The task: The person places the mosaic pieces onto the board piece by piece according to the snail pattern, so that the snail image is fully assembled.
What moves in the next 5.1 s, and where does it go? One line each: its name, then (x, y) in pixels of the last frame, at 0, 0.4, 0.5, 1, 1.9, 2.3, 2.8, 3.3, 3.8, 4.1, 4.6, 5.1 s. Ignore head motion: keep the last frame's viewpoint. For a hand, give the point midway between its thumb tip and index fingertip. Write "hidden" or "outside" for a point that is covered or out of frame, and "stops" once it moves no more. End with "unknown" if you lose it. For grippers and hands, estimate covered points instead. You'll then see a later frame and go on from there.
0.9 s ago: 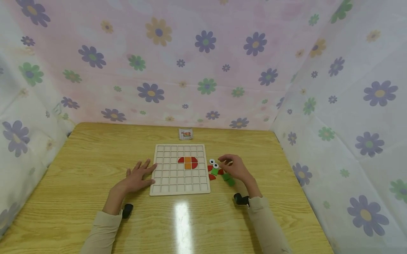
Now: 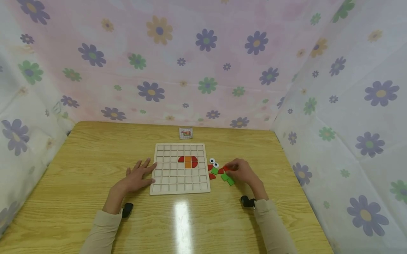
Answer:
red quarter-circle mosaic piece: (226, 169) (226, 168) (226, 168) (220, 164) (195, 175) (188, 172) (183, 167) stops
right hand: (230, 171) (229, 171) (229, 171) (223, 167) (199, 174) (192, 174) (187, 169) (185, 164) stops

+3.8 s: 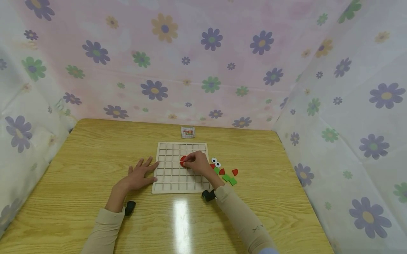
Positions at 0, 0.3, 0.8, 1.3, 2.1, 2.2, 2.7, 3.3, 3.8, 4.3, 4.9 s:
right hand: (187, 164) (187, 164) (187, 164) (188, 164) (188, 164) (189, 163) (208, 169) (243, 171) (239, 175) (237, 174) (234, 172)

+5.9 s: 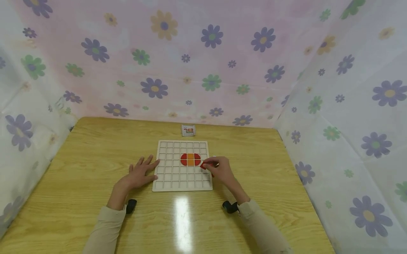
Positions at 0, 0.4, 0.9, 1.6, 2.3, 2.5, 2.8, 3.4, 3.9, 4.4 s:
right hand: (207, 165) (202, 169) (201, 169) (200, 170) (201, 171) (205, 165) (221, 165) (231, 177) stops

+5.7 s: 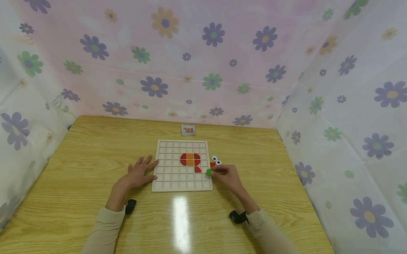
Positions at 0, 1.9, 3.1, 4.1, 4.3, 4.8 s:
green square mosaic piece: (209, 172) (190, 170) stops
green square mosaic piece: (233, 179) (233, 179) hidden (230, 181) (230, 182) (224, 181)
right hand: (214, 173) (193, 170) (218, 175) (234, 183) (234, 183) (229, 181)

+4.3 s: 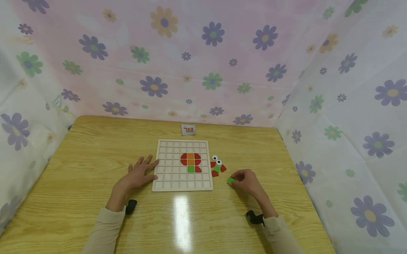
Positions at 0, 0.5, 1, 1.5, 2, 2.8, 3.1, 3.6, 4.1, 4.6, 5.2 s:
green square mosaic piece: (230, 181) (225, 181) (214, 183) (203, 179) (192, 172) (186, 168) stops
right hand: (235, 182) (229, 180) (218, 182) (208, 178) (197, 172) (189, 168) (189, 168) (188, 168) (188, 169) (188, 170) (191, 166)

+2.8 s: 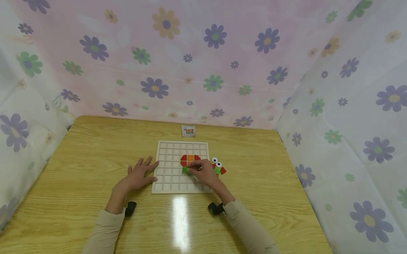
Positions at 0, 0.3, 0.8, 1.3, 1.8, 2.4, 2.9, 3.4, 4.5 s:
right hand: (189, 170) (189, 170) (188, 170) (188, 171) (187, 172) (191, 168) (215, 166) (228, 169) (228, 173)

